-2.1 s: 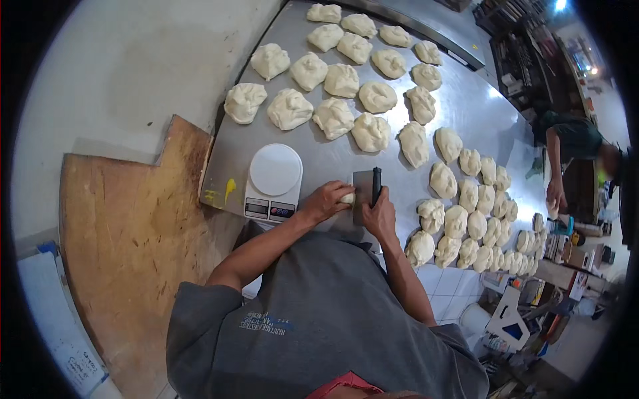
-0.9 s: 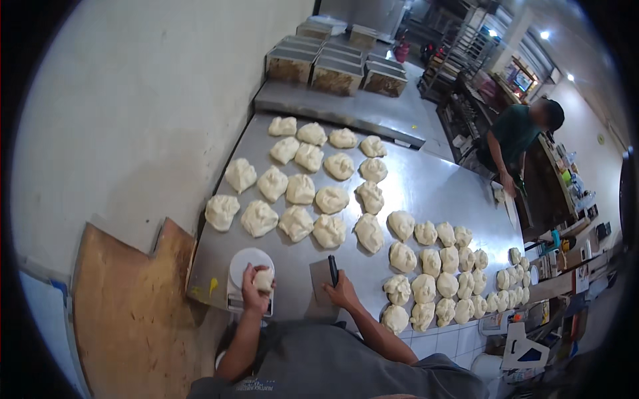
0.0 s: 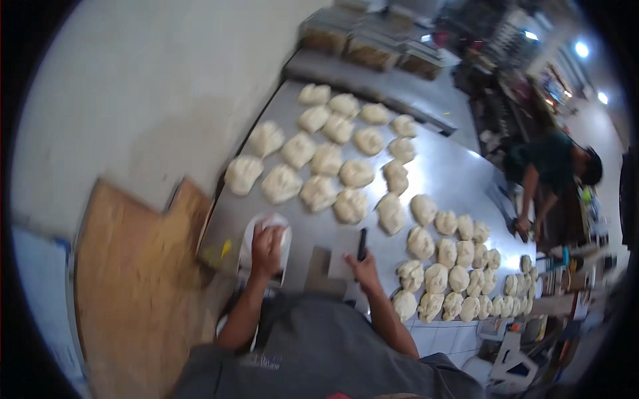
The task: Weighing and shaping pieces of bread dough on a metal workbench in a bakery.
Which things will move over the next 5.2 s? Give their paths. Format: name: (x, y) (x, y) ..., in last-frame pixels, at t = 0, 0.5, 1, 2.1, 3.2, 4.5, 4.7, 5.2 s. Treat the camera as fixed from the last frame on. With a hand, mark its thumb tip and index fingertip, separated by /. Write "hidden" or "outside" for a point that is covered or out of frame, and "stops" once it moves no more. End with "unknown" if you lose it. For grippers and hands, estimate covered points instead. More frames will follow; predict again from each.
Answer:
metal dough scraper with black handle: (353, 251) (357, 253) (367, 251) (361, 256) (326, 245) (344, 213) (377, 232) (366, 251)
small piece of bread dough: hidden hidden (274, 232) (274, 232) (274, 234) (307, 235) stops
left hand: (280, 234)/(284, 227) (283, 233)/(276, 215) (345, 267)/(338, 262) (336, 269)/(333, 263) (260, 239)/(257, 228) (322, 257)/(323, 251) (344, 269)/(345, 264) (331, 280)/(341, 268)
right hand: (347, 256)/(352, 252) (356, 256)/(361, 252) (365, 255)/(370, 251) (358, 259)/(366, 255) (323, 254)/(333, 250) (341, 220)/(347, 213) (373, 236)/(380, 230) (365, 256)/(370, 251)

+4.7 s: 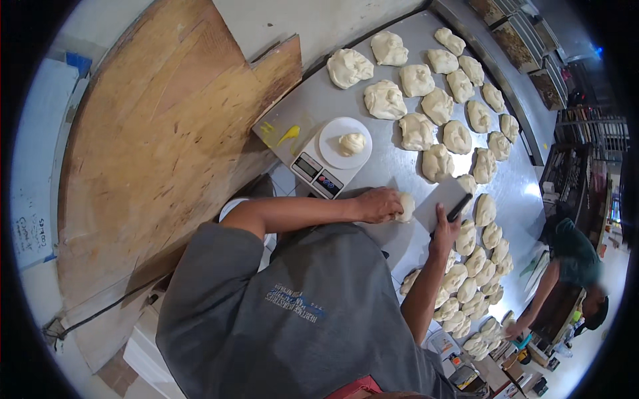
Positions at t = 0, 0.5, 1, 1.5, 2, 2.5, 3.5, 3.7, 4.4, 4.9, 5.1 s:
metal dough scraper with black handle: (444, 203) (423, 214) (425, 214) (432, 233) (411, 219) (409, 212) (418, 226) (414, 221) (408, 222) stops
small piece of bread dough: (402, 206) (402, 204) (399, 206) (403, 212) (391, 210) (380, 169) (346, 141) stops
left hand: (394, 218)/(398, 213) (378, 221)/(394, 216) (372, 139)/(374, 134) (395, 219)/(420, 205) (390, 220)/(402, 207) (378, 183)/(388, 163) (389, 216)/(397, 213) (390, 215)/(398, 210) stops
right hand: (441, 206)/(447, 204) (421, 218)/(425, 216) (425, 217)/(427, 216) (431, 234)/(434, 235) (407, 224)/(416, 227) (403, 218)/(413, 223) (418, 228)/(420, 225) (415, 224)/(418, 222) (408, 225)/(412, 225) stops

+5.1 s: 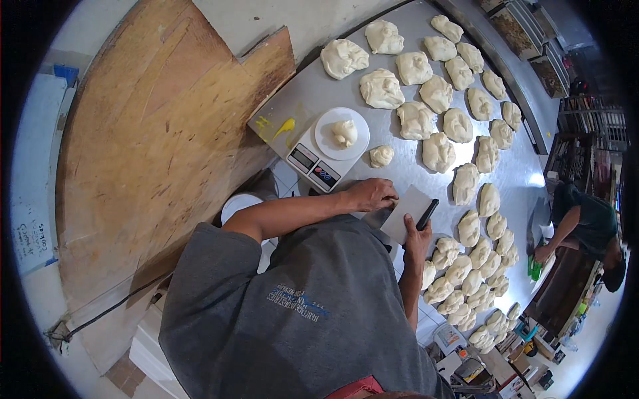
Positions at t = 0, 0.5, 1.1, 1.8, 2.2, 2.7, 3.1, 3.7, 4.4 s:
metal dough scraper with black handle: (409, 213) (410, 214) (409, 213) (407, 214) (406, 213) (406, 213) (406, 213) (420, 211) (395, 208)
small piece of bread dough: (343, 133) (343, 133) (343, 133) (343, 133) (343, 133) (343, 133) (343, 133) (355, 139) (376, 201)
left hand: (390, 203)/(395, 199) (390, 203)/(396, 198) (390, 202)/(393, 199) (389, 202)/(392, 199) (389, 202)/(392, 198) (389, 201)/(393, 198) (388, 203)/(391, 198) (367, 156)/(369, 132) (372, 207)/(386, 202)
right hand: (408, 216)/(413, 217) (409, 217)/(414, 216) (408, 216)/(413, 216) (406, 216)/(411, 216) (405, 216)/(410, 217) (405, 216)/(410, 216) (404, 216)/(409, 217) (420, 213)/(424, 212) (392, 216)/(402, 215)

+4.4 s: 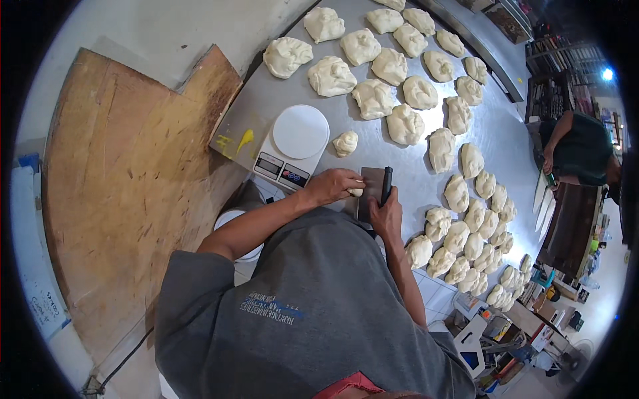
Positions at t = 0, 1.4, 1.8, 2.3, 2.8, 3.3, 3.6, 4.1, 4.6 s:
metal dough scraper with black handle: (374, 191) (398, 194) (409, 193) (406, 194) (405, 193) (411, 189) (401, 185) (408, 185) (393, 175)
small piece of bread dough: (345, 143) (345, 143) (345, 143) (345, 143) (345, 143) (351, 153) (354, 159) (359, 169) (355, 170)
small piece of bread dough: (354, 189) (296, 124) stops
left hand: (351, 195)/(364, 187) (368, 197)/(377, 188) (380, 203)/(390, 194) (373, 208)/(383, 202) (379, 204)/(386, 198) (368, 160)/(376, 147) (355, 152)/(362, 138) (357, 179)/(366, 165) (309, 135)/(304, 115)
right hand: (373, 200)/(383, 196) (396, 196)/(402, 191) (405, 198)/(411, 193) (404, 196)/(409, 192) (403, 196)/(408, 193) (407, 192)/(412, 190) (403, 188)/(407, 185) (407, 191)/(410, 187) (393, 181)/(398, 176)

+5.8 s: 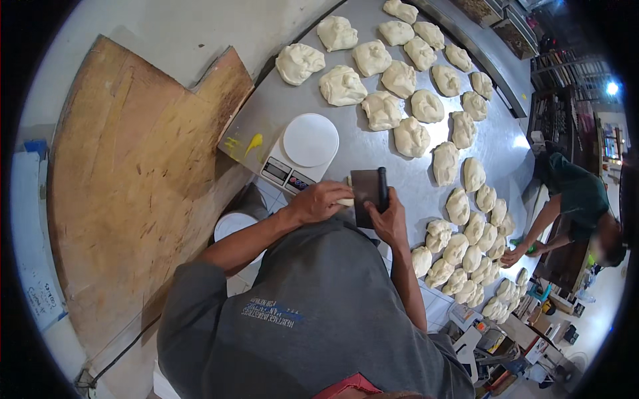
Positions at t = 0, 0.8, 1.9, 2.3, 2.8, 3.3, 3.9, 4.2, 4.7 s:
metal dough scraper with black handle: (369, 195) (377, 210) (400, 206) (397, 202) (395, 201) (355, 164) (329, 155) (328, 156) (324, 152)
small piece of bread dough: (345, 200) (362, 208) (312, 140) (312, 140) (312, 140) (315, 140) (308, 141) stops
left hand: (339, 204)/(351, 195) (359, 211)/(367, 206) (370, 201)/(370, 197) (365, 202)/(365, 200) (357, 193)/(361, 187) (305, 154)/(305, 142) (303, 151)/(304, 143) (308, 148)/(307, 142) (302, 148)/(303, 142)
right hand: (371, 205)/(380, 198) (374, 218)/(386, 215) (399, 210)/(406, 206) (393, 207)/(401, 204) (392, 206)/(400, 203) (351, 172)/(361, 165) (329, 164)/(342, 160) (327, 163)/(340, 160) (323, 159)/(337, 157)

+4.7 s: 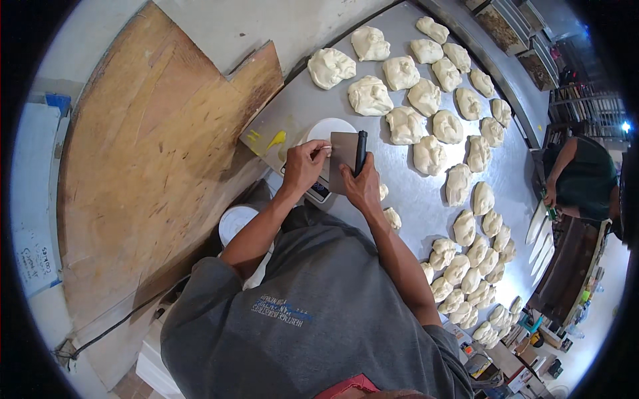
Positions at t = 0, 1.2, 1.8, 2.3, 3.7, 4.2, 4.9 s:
metal dough scraper with black handle: (346, 160) (430, 204) (354, 164) (347, 158) (350, 151) (340, 153) (347, 142)
small scrap of bread dough: (392, 218) (396, 227) (389, 224) (378, 219) stops
left hand: (326, 153)/(327, 146) (390, 229)/(389, 224) (326, 155)/(329, 142) (326, 148)/(327, 142) (320, 149)/(322, 143) (322, 149)/(326, 146) (338, 194)/(345, 188)
right hand: (344, 167)/(358, 166) (427, 206)/(431, 203) (352, 172)/(364, 169) (345, 165)/(358, 163) (351, 161)/(362, 156) (339, 162)/(351, 159) (347, 147)/(357, 143)

